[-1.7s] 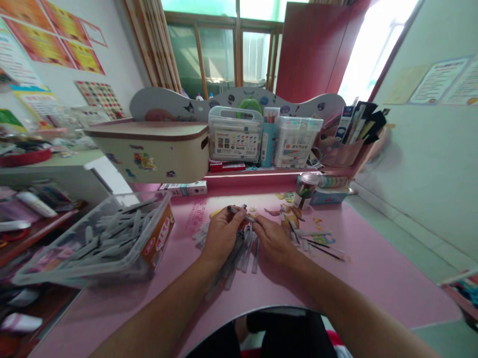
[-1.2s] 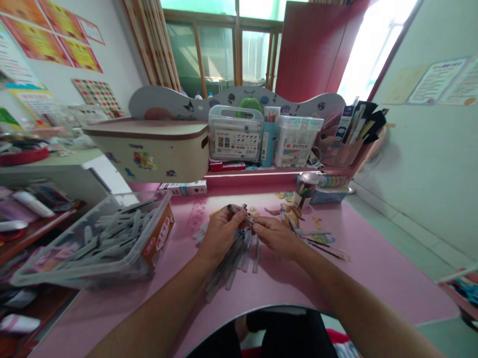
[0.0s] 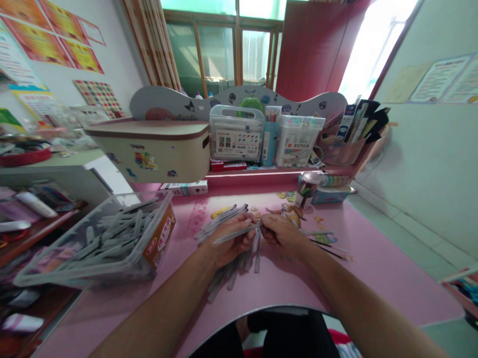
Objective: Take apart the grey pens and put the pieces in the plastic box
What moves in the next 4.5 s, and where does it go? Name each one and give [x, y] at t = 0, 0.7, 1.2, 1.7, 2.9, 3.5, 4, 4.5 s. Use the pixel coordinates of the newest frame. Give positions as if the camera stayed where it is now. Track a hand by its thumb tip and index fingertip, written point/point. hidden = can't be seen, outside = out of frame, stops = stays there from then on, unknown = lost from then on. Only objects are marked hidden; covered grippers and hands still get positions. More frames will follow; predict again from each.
grey pen: [235, 234] [238, 214] [238, 214] [238, 214] [238, 214] [218, 206] [233, 216] [248, 246]
left hand: [255, 223]/[255, 222] [245, 211]/[250, 212] [247, 210]/[251, 214] [248, 210]/[250, 213] [248, 211]/[250, 216] [234, 203]/[230, 203] [239, 215]/[243, 219] [249, 222]/[255, 217]
right hand: [260, 217]/[267, 231] [262, 212]/[262, 222] [260, 213]/[264, 225] [260, 214]/[265, 227] [259, 223]/[257, 222] [266, 210]/[268, 217] [266, 229]/[262, 218] [256, 232]/[246, 220]

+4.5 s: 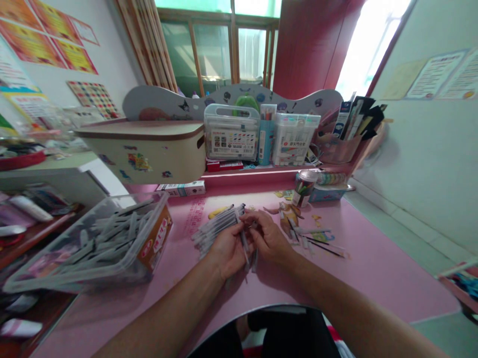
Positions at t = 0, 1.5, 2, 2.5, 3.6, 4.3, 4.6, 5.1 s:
grey pen: [245, 246] [102, 198] hidden hidden hidden hidden hidden hidden
grey pen: [256, 251] [256, 251] [266, 249] [245, 218] [232, 220] [231, 250] [235, 221] [232, 219]
left hand: [246, 222]/[252, 216] [120, 204]/[121, 212] unknown
right hand: [253, 232]/[243, 220] [259, 238]/[259, 231] [265, 235]/[269, 236] unknown

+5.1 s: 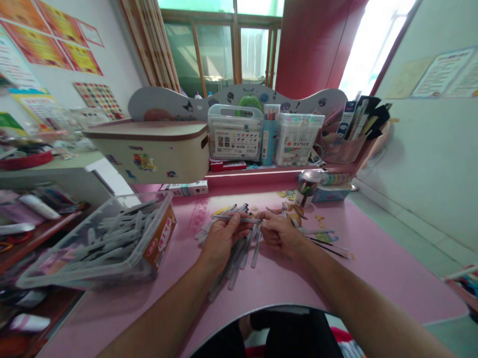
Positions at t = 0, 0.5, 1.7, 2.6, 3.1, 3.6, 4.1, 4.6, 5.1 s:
grey pen: [236, 219] [236, 220] [236, 219] [235, 220] [236, 218] [234, 219] [195, 210] [232, 220] [247, 246]
thin black pen refill: hidden hidden hidden hidden hidden hidden [245, 215] [232, 213] hidden
left hand: [242, 213]/[246, 216] [244, 214]/[247, 218] [244, 215]/[248, 219] [244, 215]/[248, 218] [241, 213]/[245, 217] [240, 213]/[243, 218] [195, 199]/[202, 200] [241, 213]/[242, 216] [251, 229]/[256, 229]
right hand: [260, 225]/[260, 222] [260, 219]/[262, 225] [258, 218]/[261, 225] [259, 216]/[259, 226] [257, 216]/[261, 226] [261, 230]/[259, 224] [255, 219]/[257, 226] [251, 227]/[249, 228] [262, 220]/[257, 220]

